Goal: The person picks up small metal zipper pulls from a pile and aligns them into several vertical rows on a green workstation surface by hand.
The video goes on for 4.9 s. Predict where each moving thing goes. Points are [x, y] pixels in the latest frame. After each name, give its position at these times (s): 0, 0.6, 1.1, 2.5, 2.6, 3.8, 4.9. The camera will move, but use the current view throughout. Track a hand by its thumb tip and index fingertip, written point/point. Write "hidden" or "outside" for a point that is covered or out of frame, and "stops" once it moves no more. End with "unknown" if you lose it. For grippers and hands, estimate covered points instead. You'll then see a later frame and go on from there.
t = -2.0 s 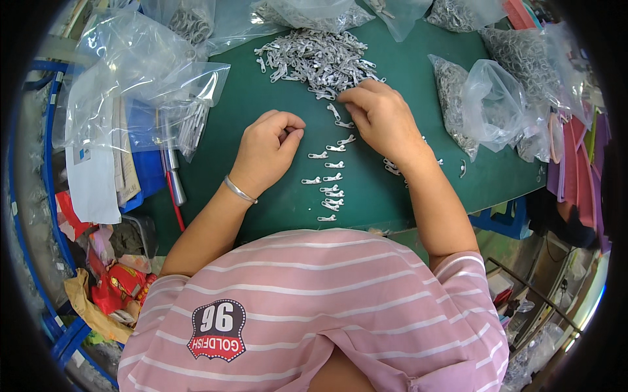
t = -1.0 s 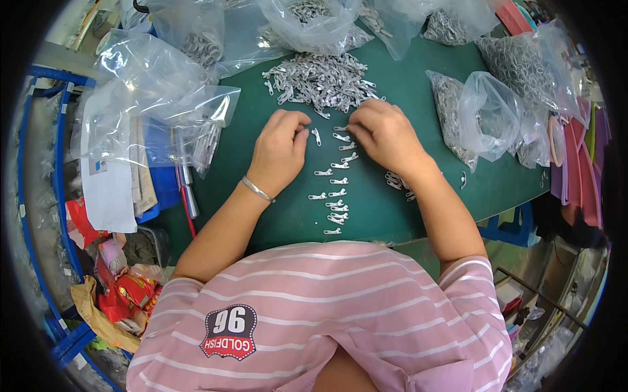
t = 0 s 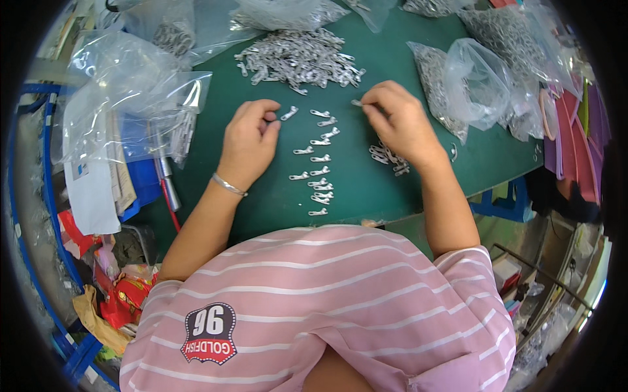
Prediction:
silver zipper pull: [299, 176] [299, 176] [299, 176] [299, 176] [299, 176] [292, 165] [294, 161]
silver zipper pull: [320, 159] [320, 159] [320, 159] [320, 159] [320, 159] [328, 133] hidden
silver zipper pull: [289, 113] [289, 113] [295, 121] [291, 138] stops
left hand: [273, 123]/[275, 105] [291, 115]/[286, 99] [290, 123]/[290, 117] [269, 132]/[272, 124] [271, 134]/[274, 127] [280, 166]/[281, 161] [275, 167]/[276, 162]
right hand: [369, 108]/[367, 103] [362, 128]/[357, 122] [344, 99]/[343, 93] [316, 128]/[314, 125] [322, 128]/[320, 125] [340, 131]/[336, 125] [315, 136]/[308, 132]

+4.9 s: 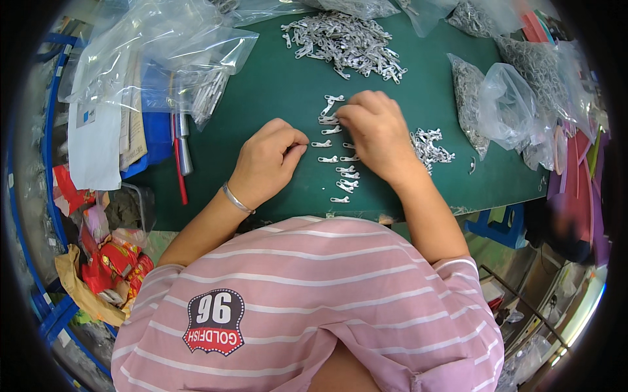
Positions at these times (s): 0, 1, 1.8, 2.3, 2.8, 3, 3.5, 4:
silver zipper pull: [321, 144] [321, 144] [323, 140] [323, 130] stops
silver zipper pull: [328, 159] [328, 159] [328, 159] [328, 153] [322, 142] stops
left hand: [301, 146]/[303, 141] [304, 140]/[306, 136] [317, 142]/[315, 139] [318, 151]/[320, 147] [328, 165]/[331, 159] [332, 163]/[335, 161] [304, 149]/[308, 145] [315, 170]/[315, 165]
right hand: [348, 123]/[342, 117] [360, 133]/[360, 127] [351, 140]/[352, 138] [352, 155]/[352, 152] [360, 168]/[360, 166] [357, 168]/[357, 164] [340, 172]/[341, 168] [341, 165]/[337, 159]

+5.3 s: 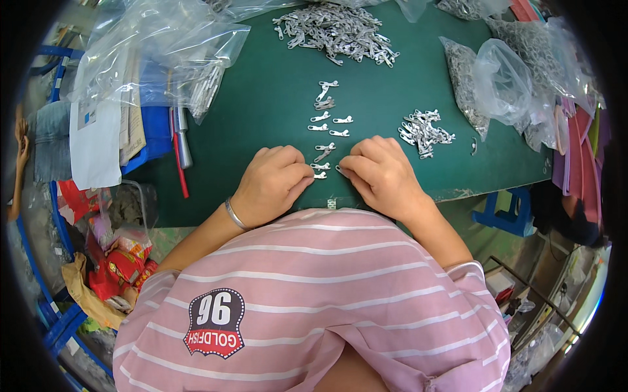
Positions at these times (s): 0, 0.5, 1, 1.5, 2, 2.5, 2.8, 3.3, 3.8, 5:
silver zipper pull: [342, 120] [342, 120] [342, 120] [342, 120] [342, 120] [342, 120] [342, 120] [341, 135] [337, 145] [337, 145]
silver zipper pull: [339, 133] [339, 133] [339, 133] [339, 133] [339, 133] [339, 133] [336, 141] [339, 149] hidden hidden
silver zipper pull: hidden hidden [313, 149] [323, 160] [372, 150] hidden hidden hidden hidden hidden
left hand: [307, 181]/[307, 175] [311, 171]/[314, 164] [297, 153]/[299, 151] [310, 163]/[307, 146] [295, 143]/[293, 130] [314, 158]/[317, 153] [305, 157]/[310, 151] [297, 150]/[301, 145] [309, 170]/[310, 161] [306, 177]/[308, 169]
right hand: [348, 171]/[347, 166] [348, 174]/[350, 169] [329, 171]/[331, 164] [326, 165]/[332, 148] [376, 155]/[381, 148] [394, 144]/[395, 136] [344, 148]/[342, 141] [350, 137]/[348, 133] [344, 165]/[339, 158] [342, 161]/[341, 154]

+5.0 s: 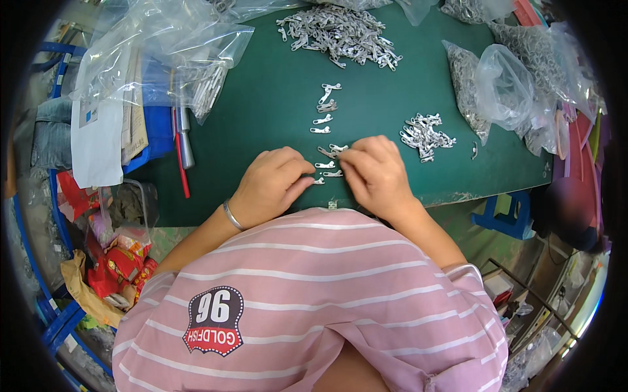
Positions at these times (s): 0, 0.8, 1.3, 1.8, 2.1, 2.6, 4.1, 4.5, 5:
silver zipper pull: [332, 86] [332, 86] [332, 86] [332, 86] [329, 100] [336, 113] hidden hidden hidden
left hand: [307, 179]/[309, 171] [296, 144]/[300, 139] [311, 118]/[315, 110] [312, 105]/[314, 95] [314, 106]/[314, 101] [305, 121]/[311, 114] [320, 126]/[317, 121] [332, 121]/[329, 115] [320, 124]/[321, 117]
right hand: [343, 163]/[343, 157] [333, 143]/[330, 140] [334, 125]/[334, 120] [333, 121]/[328, 113] [338, 107]/[335, 101] [342, 119]/[343, 114] [337, 126]/[333, 120] [343, 120]/[342, 118] [332, 121]/[329, 117]

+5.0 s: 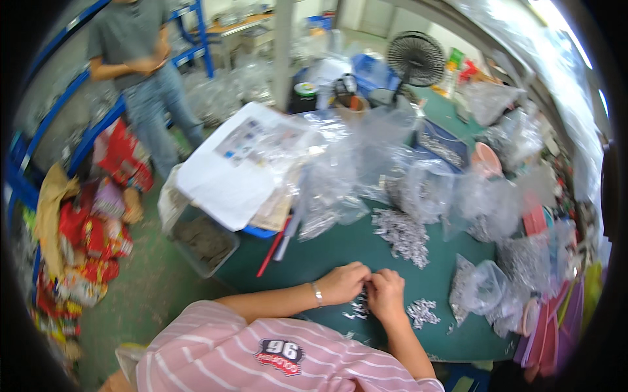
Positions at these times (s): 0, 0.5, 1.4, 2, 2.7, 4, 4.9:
left hand: [360, 282]/[363, 278] [345, 269]/[348, 266] [342, 281]/[347, 278] [347, 299]/[350, 294] [345, 308]/[351, 306] [338, 315]/[343, 312] [337, 309]/[342, 306]
right hand: [367, 283]/[367, 280] [378, 289]/[377, 284] [372, 294]/[371, 290] [364, 309]/[365, 305] [368, 310]/[371, 305] [365, 318]/[368, 313] [361, 319]/[363, 313]

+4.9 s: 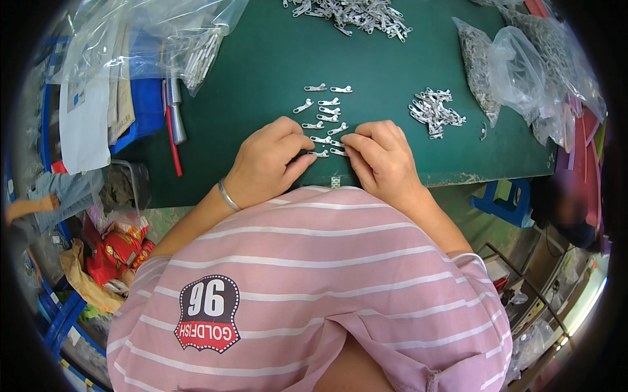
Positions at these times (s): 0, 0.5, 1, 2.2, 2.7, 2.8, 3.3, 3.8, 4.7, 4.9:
silver zipper pull: [318, 153] [320, 156] [365, 124] [413, 110] hidden hidden hidden hidden hidden hidden
silver zipper pull: [339, 152] [339, 152] [339, 152] [339, 152] [336, 157] [334, 160] [321, 163] stops
left hand: [305, 151]/[309, 145] [309, 156]/[310, 150] [302, 136]/[303, 133] [304, 140]/[308, 133] [304, 142]/[306, 134] [306, 145]/[309, 137] [304, 146]/[306, 137] [302, 133]/[304, 127] [308, 153]/[310, 147] [306, 153]/[309, 146]
right hand: [347, 152]/[344, 142] [330, 156]/[331, 154] [369, 131]/[370, 126] [411, 120]/[414, 113] [343, 165]/[344, 159] [341, 164]/[344, 160] [327, 152]/[326, 146] [351, 149]/[352, 141] [346, 152]/[349, 146] [333, 150]/[335, 146]

